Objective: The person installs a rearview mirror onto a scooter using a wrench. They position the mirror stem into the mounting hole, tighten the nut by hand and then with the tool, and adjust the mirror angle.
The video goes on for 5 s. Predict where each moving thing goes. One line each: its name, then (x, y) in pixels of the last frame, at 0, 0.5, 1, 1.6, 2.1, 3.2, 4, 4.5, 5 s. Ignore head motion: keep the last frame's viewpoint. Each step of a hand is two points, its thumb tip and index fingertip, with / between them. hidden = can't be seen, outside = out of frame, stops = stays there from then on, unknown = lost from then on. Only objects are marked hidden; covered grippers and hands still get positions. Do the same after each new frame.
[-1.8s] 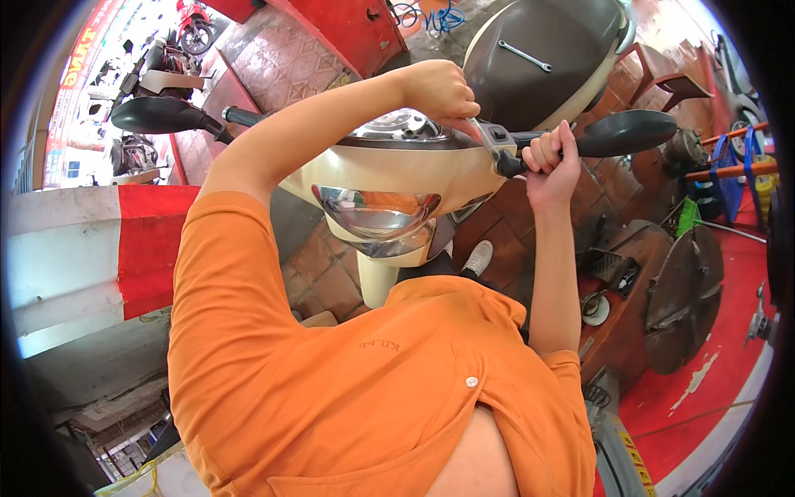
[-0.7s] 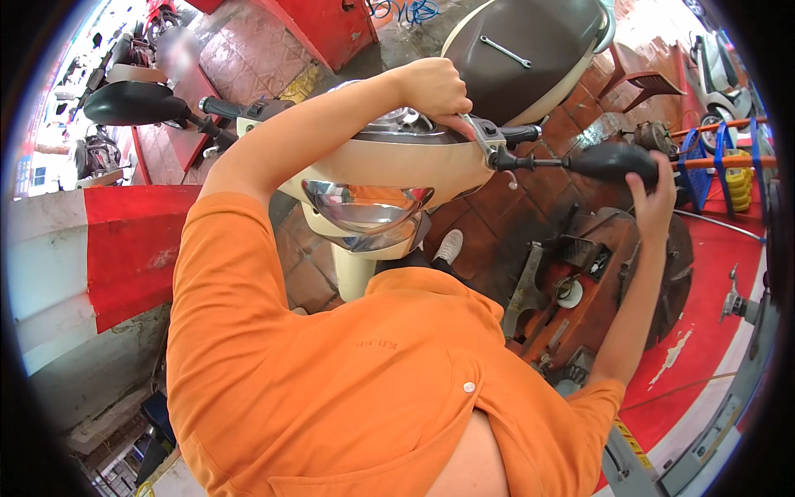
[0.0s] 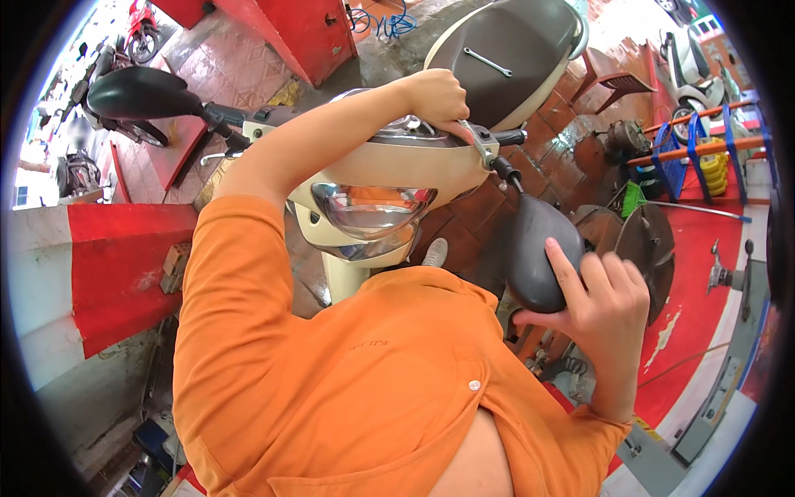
black rearview mirror: (542, 251) (582, 103) (569, 254) (576, 106) (545, 262) (582, 234) (577, 104) (535, 257) (583, 108)
right hand: (529, 309)/(563, 244) (602, 52)/(587, 42) (574, 301)/(588, 258) (590, 39)/(580, 30) (534, 347)/(543, 300) (578, 262)/(591, 241) (592, 52)/(583, 32) (530, 322)/(545, 252) (606, 62)/(603, 39)

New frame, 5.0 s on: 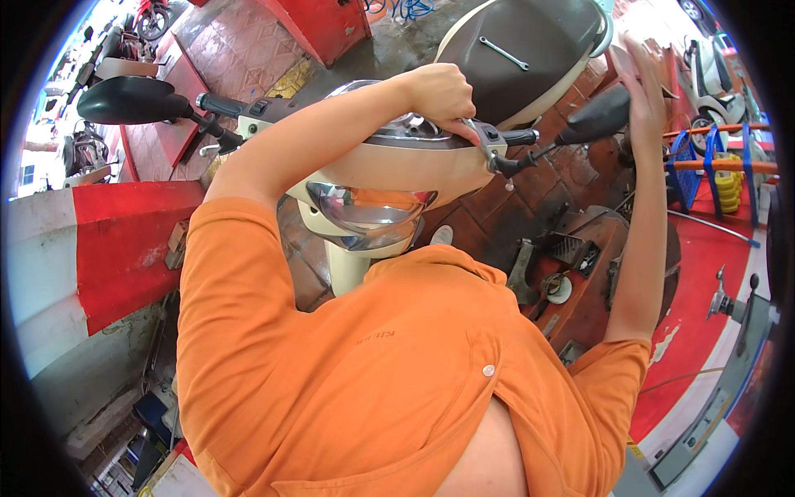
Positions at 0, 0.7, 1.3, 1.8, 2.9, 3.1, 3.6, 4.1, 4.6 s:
black rearview mirror: (599, 116) (515, 131) (515, 271) (583, 257) (580, 262) (612, 187) (483, 251) (609, 182) (503, 204)
right hand: (628, 69)/(626, 43) (525, 151)/(551, 113) (526, 307)/(541, 267) (608, 277)/(626, 239) (597, 276)/(610, 251) (634, 198)/(648, 186) (446, 248)/(461, 201) (622, 218)/(603, 203) (589, 176)/(512, 161)

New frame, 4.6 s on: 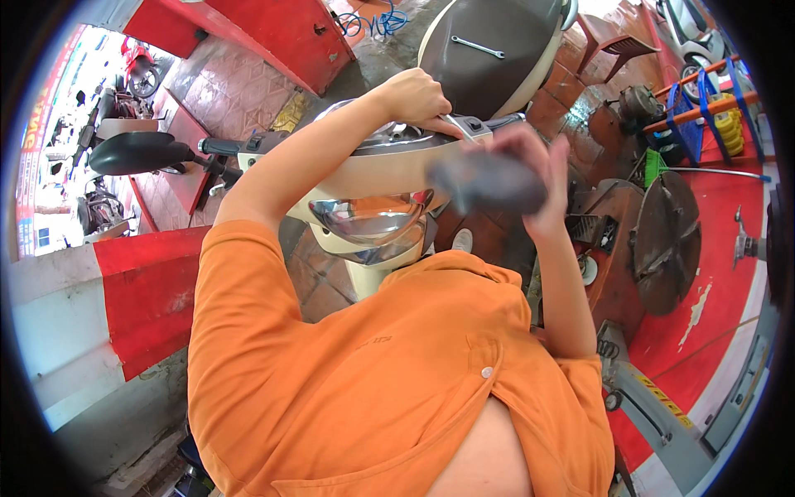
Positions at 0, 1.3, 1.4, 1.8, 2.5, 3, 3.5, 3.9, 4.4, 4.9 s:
black rearview mirror: (491, 183) (481, 145) (502, 244) (599, 142) (581, 224) (578, 72) (580, 75) (573, 84) (560, 73) (557, 75)
right hand: (568, 137)/(490, 141) (437, 173)/(463, 107) (470, 289)/(495, 243) (619, 147)/(635, 133) (562, 265)/(574, 247) (548, 51)/(601, 69) (552, 74)/(592, 64) (597, 99)/(542, 73) (584, 81)/(531, 86) (591, 67)/(544, 42)

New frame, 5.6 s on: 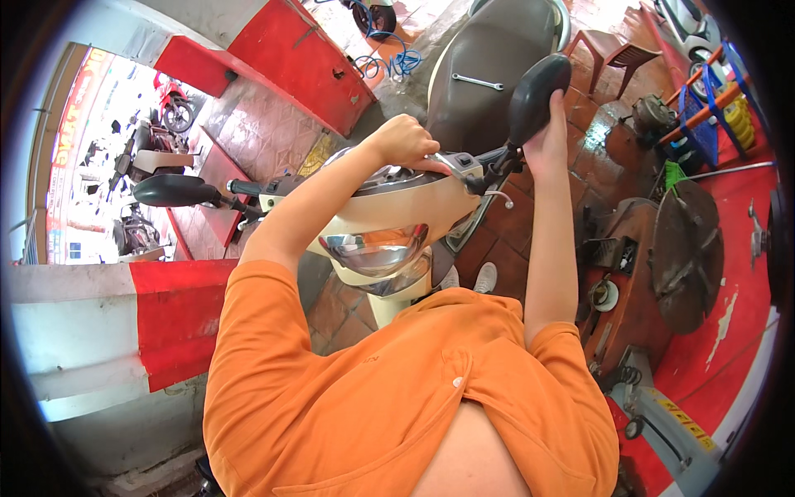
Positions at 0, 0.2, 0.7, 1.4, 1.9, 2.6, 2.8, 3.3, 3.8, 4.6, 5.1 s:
silver open-end wrench: (442, 162) (443, 162) (445, 162) (444, 164) (444, 160) (438, 139) (379, 80) (497, 266) (534, 227) (492, 193) (489, 201)
left hand: (444, 173)/(416, 153) (443, 173)/(411, 153) (445, 172)/(413, 152) (447, 177)/(415, 154) (449, 174)/(417, 150) (410, 125)/(406, 120) (365, 79)/(346, 81) (486, 286)/(474, 314) (478, 299)/(486, 264) (340, 170)/(348, 173) (341, 166)/(345, 174)
right hand: (566, 92)/(547, 82) (544, 105)/(536, 88) (538, 108)/(523, 97) (492, 128)/(505, 151) (488, 125)/(505, 151) (488, 128)/(495, 153) (497, 129)/(491, 142) (480, 274)/(459, 241) (531, 239)/(529, 222) (493, 205)/(490, 187) (488, 207)/(489, 192)

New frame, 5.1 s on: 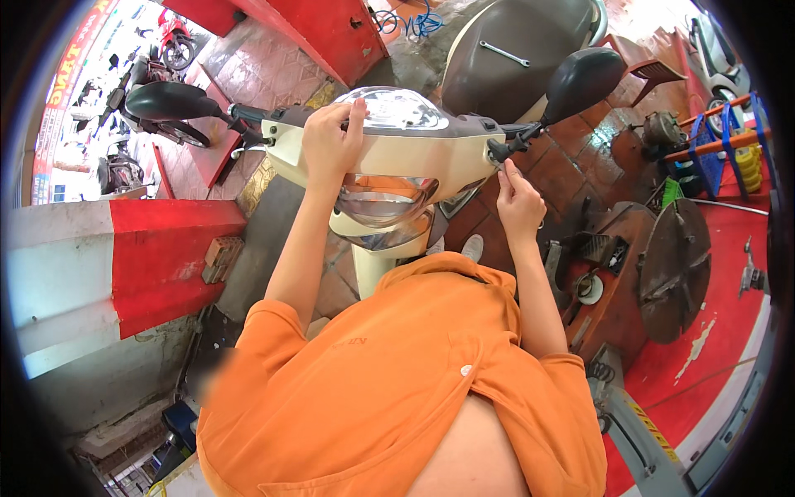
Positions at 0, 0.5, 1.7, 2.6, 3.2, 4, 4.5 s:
silver open-end wrench: (504, 170) (504, 163) (440, 283) (438, 310) (397, 244) (465, 220) (363, 146)
left hand: (363, 103)/(362, 115) (356, 113)/(365, 119) (374, 391)/(377, 390) (265, 286)/(267, 282) (284, 106)/(284, 99) (290, 98)/(286, 92) (280, 113)/(277, 103)
right hand: (502, 176)/(505, 161) (506, 170)/(510, 160) (442, 284)/(451, 287) (432, 318)/(442, 306) (403, 259)/(398, 232) (460, 253)/(464, 219) (387, 157)/(361, 140)

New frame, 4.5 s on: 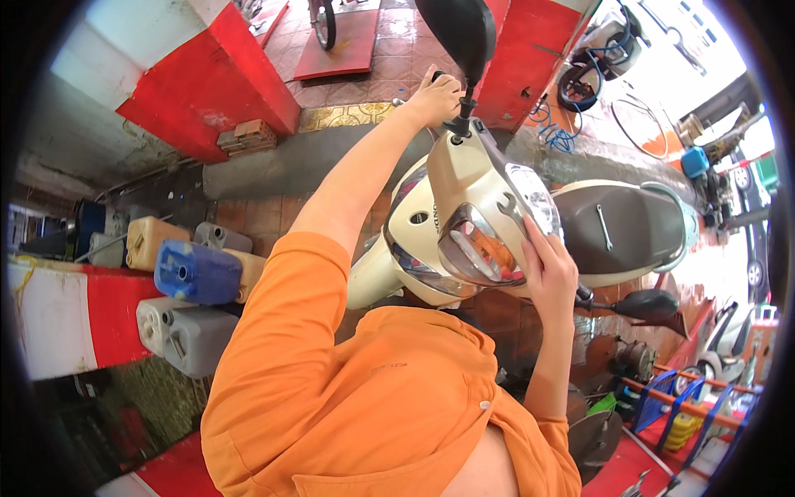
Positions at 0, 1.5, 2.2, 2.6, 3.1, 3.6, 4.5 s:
black rearview mirror: (460, 30) (460, 30) (460, 30) (460, 30) (460, 30) (460, 30) (391, 157)
silver open-end wrench: (527, 221) (491, 142) (485, 149) (496, 154) (499, 140) (534, 155) (428, 264)
left hand: (458, 109)/(461, 99) (471, 109)/(471, 102) (470, 109)/(468, 106) (470, 110)/(470, 105) (467, 113)/(467, 112) (453, 106)/(456, 100) (384, 247)/(444, 214)
right hand: (531, 244)/(532, 217) (501, 166)/(491, 147) (503, 169)/(488, 146) (504, 169)/(524, 168) (502, 147)/(524, 137) (539, 168)/(556, 176) (435, 276)/(443, 276)

